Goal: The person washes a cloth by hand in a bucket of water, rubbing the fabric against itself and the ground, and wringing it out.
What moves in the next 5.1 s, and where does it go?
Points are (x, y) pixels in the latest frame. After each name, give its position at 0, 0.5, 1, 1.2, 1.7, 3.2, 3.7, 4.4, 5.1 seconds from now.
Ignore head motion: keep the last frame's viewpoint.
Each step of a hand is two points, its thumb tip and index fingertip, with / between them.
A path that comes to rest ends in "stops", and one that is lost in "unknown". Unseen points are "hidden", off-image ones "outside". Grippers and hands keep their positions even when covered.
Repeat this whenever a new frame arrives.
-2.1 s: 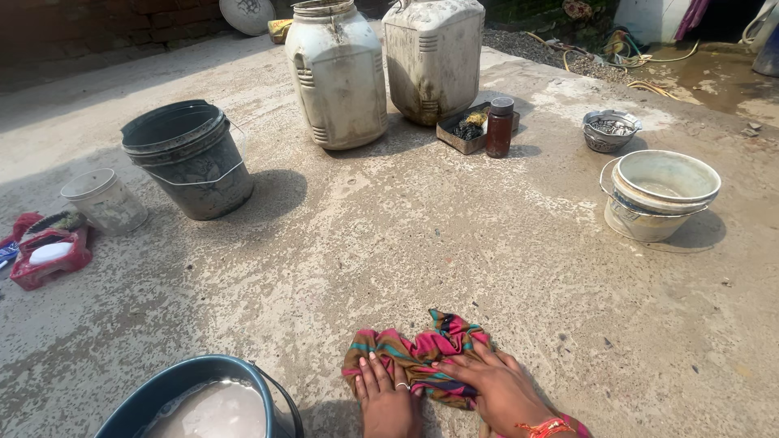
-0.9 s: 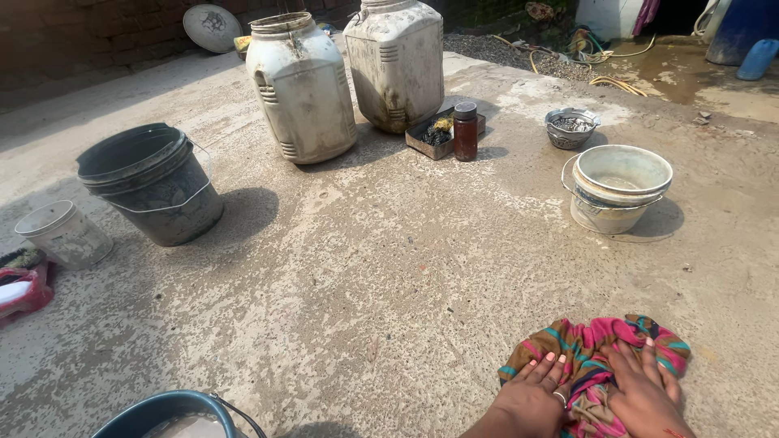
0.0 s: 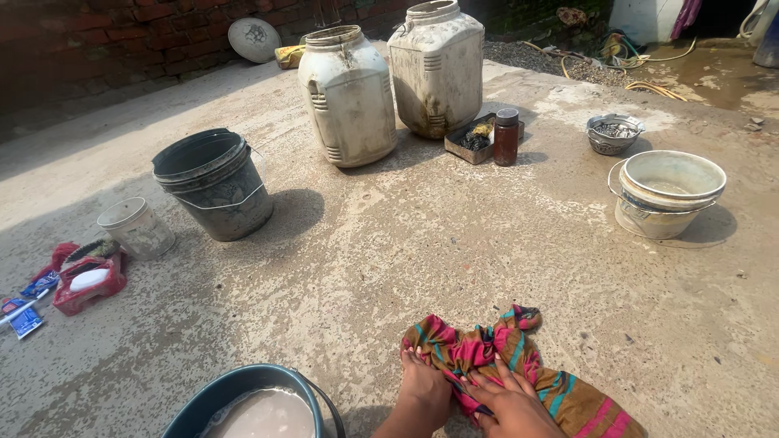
brown, pink and teal striped cloth: (493, 361) (551, 365) (643, 371) (638, 360) (612, 329) (567, 313) (614, 322) (626, 330) (501, 346)
left hand: (448, 401)/(441, 360) (544, 413)/(530, 370) (657, 406)/(615, 347) (647, 381)/(615, 331) (579, 325)/(577, 303) (564, 349)/(538, 305) (621, 351)/(609, 328) (600, 357)/(601, 322) (447, 366)/(448, 328)
right hand: (480, 422)/(466, 383) (602, 420)/(590, 383) (688, 433)/(705, 393) (666, 413)/(686, 370) (599, 356)/(616, 327) (616, 358)/(581, 322) (678, 365)/(645, 331) (666, 382)/(653, 345) (483, 404)/(474, 362)

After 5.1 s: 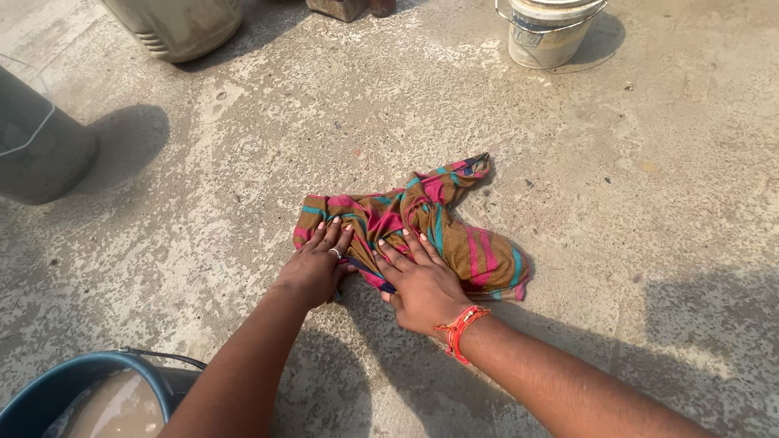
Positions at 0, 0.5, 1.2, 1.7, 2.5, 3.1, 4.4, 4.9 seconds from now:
brown, pink and teal striped cloth: (408, 231) (481, 236) (581, 238) (491, 232) (446, 230) (435, 188) (640, 222) (488, 240)
left hand: (356, 267)/(350, 227) (462, 285)/(453, 249) (562, 308)/(558, 255) (412, 266)/(428, 229) (438, 260)/(413, 235) (416, 208)/(398, 178) (559, 264)/(552, 245) (389, 257)/(403, 231)
right hand: (394, 296)/(379, 256) (511, 281)/(492, 237) (593, 284)/(612, 232) (479, 276)/(481, 235) (492, 259)/(466, 233) (459, 214)/(435, 184) (687, 270)/(629, 237) (494, 279)/(455, 252)

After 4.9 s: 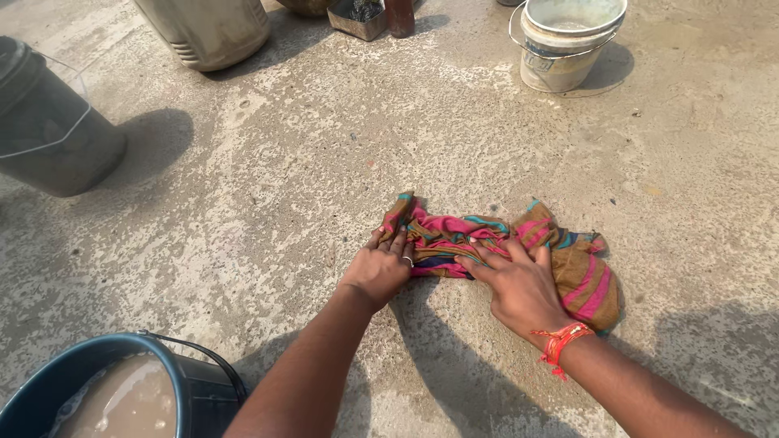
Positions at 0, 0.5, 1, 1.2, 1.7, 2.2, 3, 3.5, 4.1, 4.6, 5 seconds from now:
brown, pink and teal striped cloth: (493, 249) (393, 267) (504, 240) (546, 238) (521, 232) (405, 225) (395, 261) (476, 286) (579, 210) (523, 191) (407, 203)
left hand: (396, 263)/(410, 239) (345, 290)/(334, 264) (475, 276)/(464, 233) (518, 282)/(516, 242) (445, 270)/(466, 241) (357, 266)/(354, 222) (359, 312)/(364, 288) (456, 353)/(471, 308) (536, 257)/(548, 214) (447, 221)/(457, 193) (335, 252)/(331, 220)
right hand: (497, 287)/(460, 259) (414, 312)/(383, 289) (549, 281)/(529, 252) (590, 283)/(573, 250) (547, 271)/(520, 239) (425, 263)/(394, 234) (423, 311)/(390, 290) (509, 327)/(490, 311) (618, 247)/(606, 206) (518, 218)/(503, 182) (399, 235)/(369, 215)

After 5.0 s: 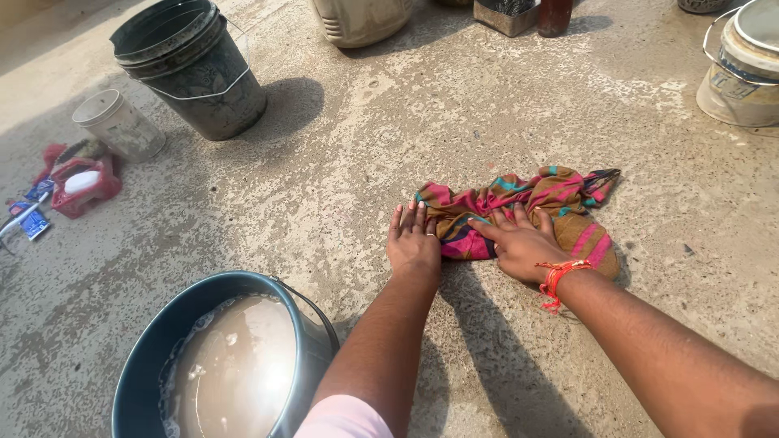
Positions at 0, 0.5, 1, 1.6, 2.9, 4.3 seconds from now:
brown, pink and teal striped cloth: (514, 219) (500, 223) (648, 232) outside (473, 273) (688, 324)
left hand: (427, 251)/(429, 219) (465, 262)/(447, 223) (640, 284)/(625, 238) (720, 348)/(752, 315) (430, 327)/(427, 273) (613, 368)/(661, 327)
right hand: (498, 251)/(470, 222) (523, 259)/(488, 230) (728, 264)/(696, 233) outside (496, 333)/(467, 297) (702, 369)/(754, 331)

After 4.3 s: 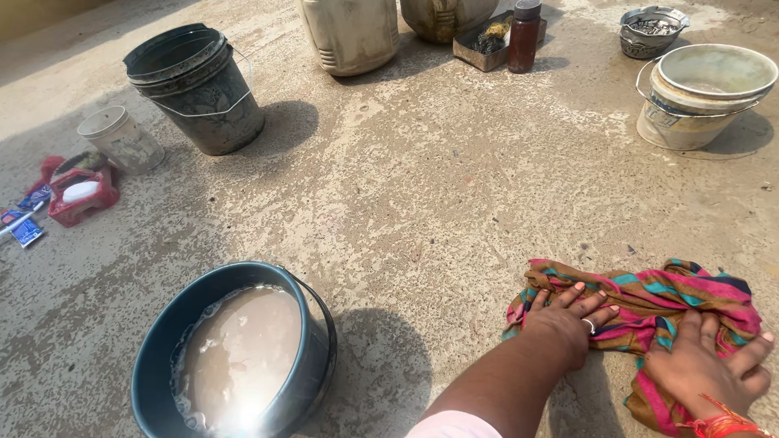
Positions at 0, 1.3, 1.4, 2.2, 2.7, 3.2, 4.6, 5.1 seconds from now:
brown, pink and teal striped cloth: (639, 310) (475, 255) (480, 251) (636, 320) (574, 295) (492, 303) (630, 270) (496, 238)
left hand: (578, 346)/(616, 310) (446, 290)/(421, 258) (452, 302)/(428, 257) (586, 376)/(624, 347) (493, 344)/(496, 306) (444, 344)/(440, 301) (567, 288)/(592, 259) (437, 272)/(438, 240)
right hand: (653, 353)/(693, 318) (505, 295)/(460, 263) (531, 289)/(491, 258) (674, 398)/(672, 339) (557, 337)/(554, 291) (483, 363)/(466, 313) (610, 287)/(632, 252) (475, 269)/(461, 233)

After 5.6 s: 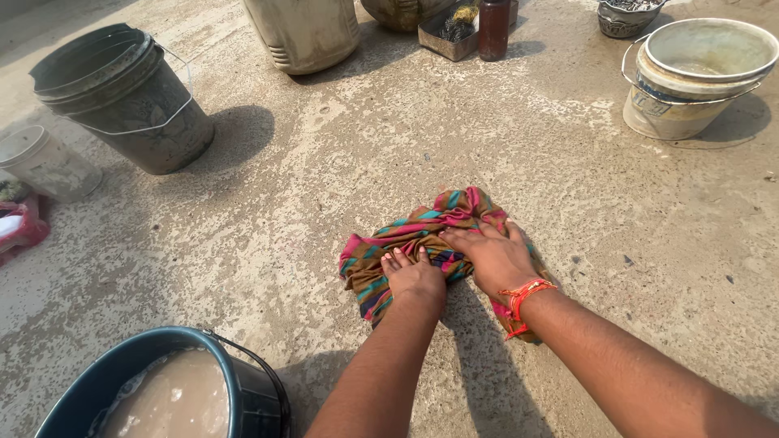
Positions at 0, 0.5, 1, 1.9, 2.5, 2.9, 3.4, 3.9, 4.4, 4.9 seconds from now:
brown, pink and teal striped cloth: (436, 247) (549, 254) (588, 291) (455, 312) (598, 331) (642, 303) (586, 261) (464, 284) (515, 274) (676, 313)
left hand: (430, 272)/(419, 244) (550, 302)/(568, 263) (560, 341)/(568, 306) (412, 372)/(408, 324) (590, 405)/(613, 353) (604, 319)/(614, 297) (488, 300)/(482, 247) (403, 363)/(402, 307) (502, 347)/(503, 295) (664, 404)/(713, 372)
right hand: (483, 260)/(446, 236) (597, 263)/(578, 231) (647, 335)/(614, 285) (469, 390)/(436, 348) (686, 393)/(660, 359) (669, 350)/(688, 305) (533, 290)/(548, 242) (444, 374)/(427, 327) (549, 338)/(528, 287) (755, 377)/(711, 323)

